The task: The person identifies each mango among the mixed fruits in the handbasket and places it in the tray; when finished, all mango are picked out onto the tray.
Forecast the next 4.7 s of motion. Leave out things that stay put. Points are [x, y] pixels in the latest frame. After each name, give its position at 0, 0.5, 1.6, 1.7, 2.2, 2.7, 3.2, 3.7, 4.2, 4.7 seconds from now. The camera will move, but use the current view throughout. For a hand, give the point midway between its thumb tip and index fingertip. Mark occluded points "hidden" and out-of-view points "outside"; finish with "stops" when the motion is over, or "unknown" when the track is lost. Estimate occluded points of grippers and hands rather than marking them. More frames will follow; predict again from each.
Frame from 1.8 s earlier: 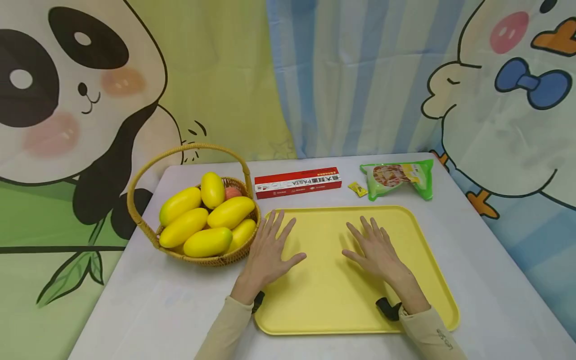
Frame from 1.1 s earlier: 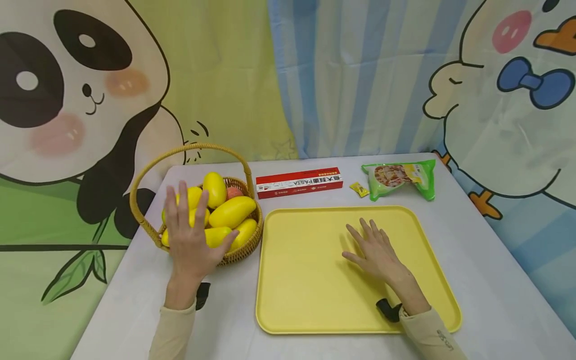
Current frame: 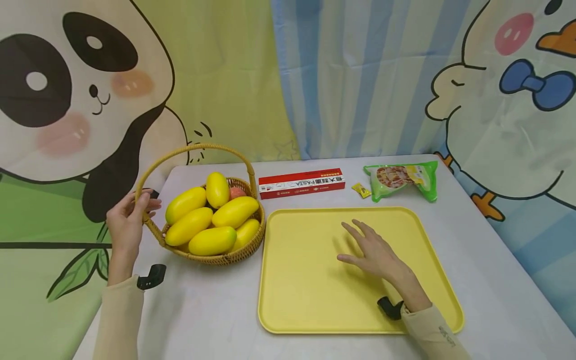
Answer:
yellow mango: [213, 241] [213, 241] [213, 241] [213, 241] [207, 244] [208, 244] [209, 241] [229, 223] [266, 209] [283, 219]
right hand: [338, 241] [307, 226] [203, 243] [202, 246] [199, 249] [199, 249] [204, 242] [226, 223] [265, 208] [281, 216]

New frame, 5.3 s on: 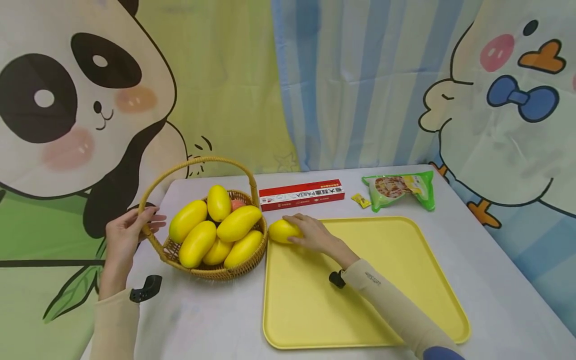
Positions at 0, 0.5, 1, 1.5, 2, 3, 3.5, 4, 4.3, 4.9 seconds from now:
yellow mango: [239, 223] [239, 223] [239, 223] [237, 227] [234, 227] [232, 228] [232, 226] [239, 225] [262, 227] [282, 238]
right hand: [283, 228] [284, 222] [265, 216] [235, 224] [225, 229] [226, 232] [225, 231] [234, 230] [257, 232] [276, 242]

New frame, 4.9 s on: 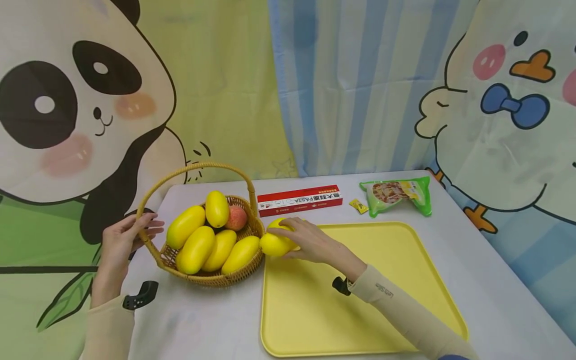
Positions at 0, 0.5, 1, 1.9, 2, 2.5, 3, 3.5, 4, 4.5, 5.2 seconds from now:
yellow mango: [280, 243] [286, 249] [285, 255] stops
right hand: [274, 246] [280, 252] [279, 257] [277, 260] [276, 259] [264, 246] [237, 239] [233, 252] [233, 258] stops

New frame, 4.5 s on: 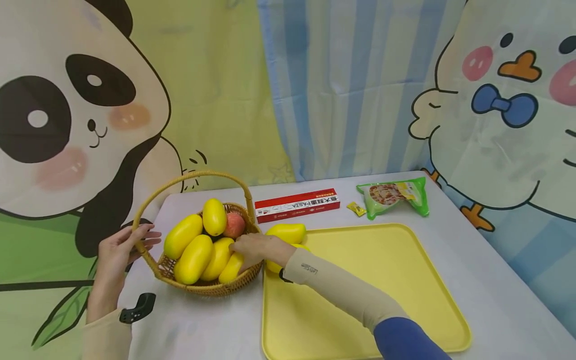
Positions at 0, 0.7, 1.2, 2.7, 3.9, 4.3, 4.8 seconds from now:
yellow mango: [233, 266] [231, 267] [233, 263] [307, 222] [322, 236] [323, 236] [327, 234]
right hand: [231, 267] [229, 268] [226, 267] [301, 224] [317, 235] [316, 234] [313, 233]

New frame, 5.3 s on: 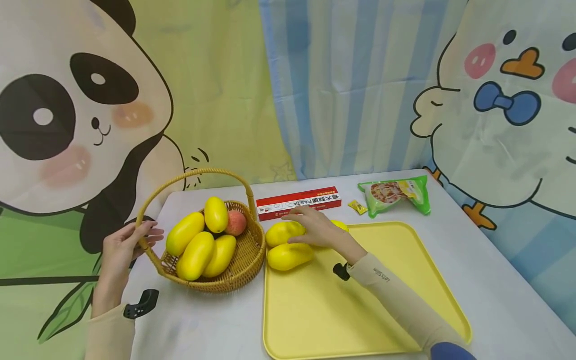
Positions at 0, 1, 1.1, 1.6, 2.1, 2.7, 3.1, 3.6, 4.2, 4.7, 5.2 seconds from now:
yellow mango: [220, 256] [220, 256] [220, 256] [219, 257] [218, 259] [217, 268] [215, 270] [218, 268] [232, 255] [237, 248] [251, 239]
right hand: [283, 231] [223, 248] [221, 250] [216, 252] [215, 255] [219, 270] [216, 273] [219, 272] [232, 258] [237, 252] [252, 242]

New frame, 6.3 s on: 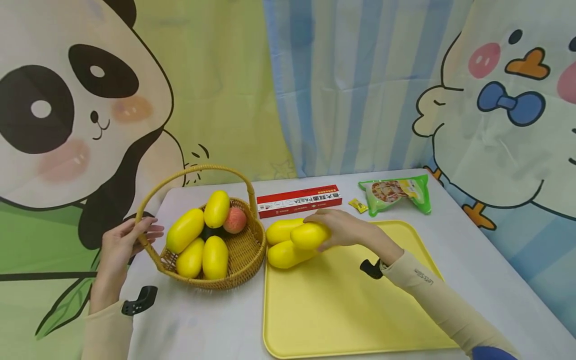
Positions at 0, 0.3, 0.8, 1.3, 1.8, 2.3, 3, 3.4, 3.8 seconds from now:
yellow mango: [310, 236] [320, 240] [327, 245] [330, 249] [330, 254] [332, 256] [339, 255] stops
right hand: [309, 237] [320, 242] [325, 247] [329, 252] [329, 255] [330, 258] [315, 248] [274, 247] [236, 246]

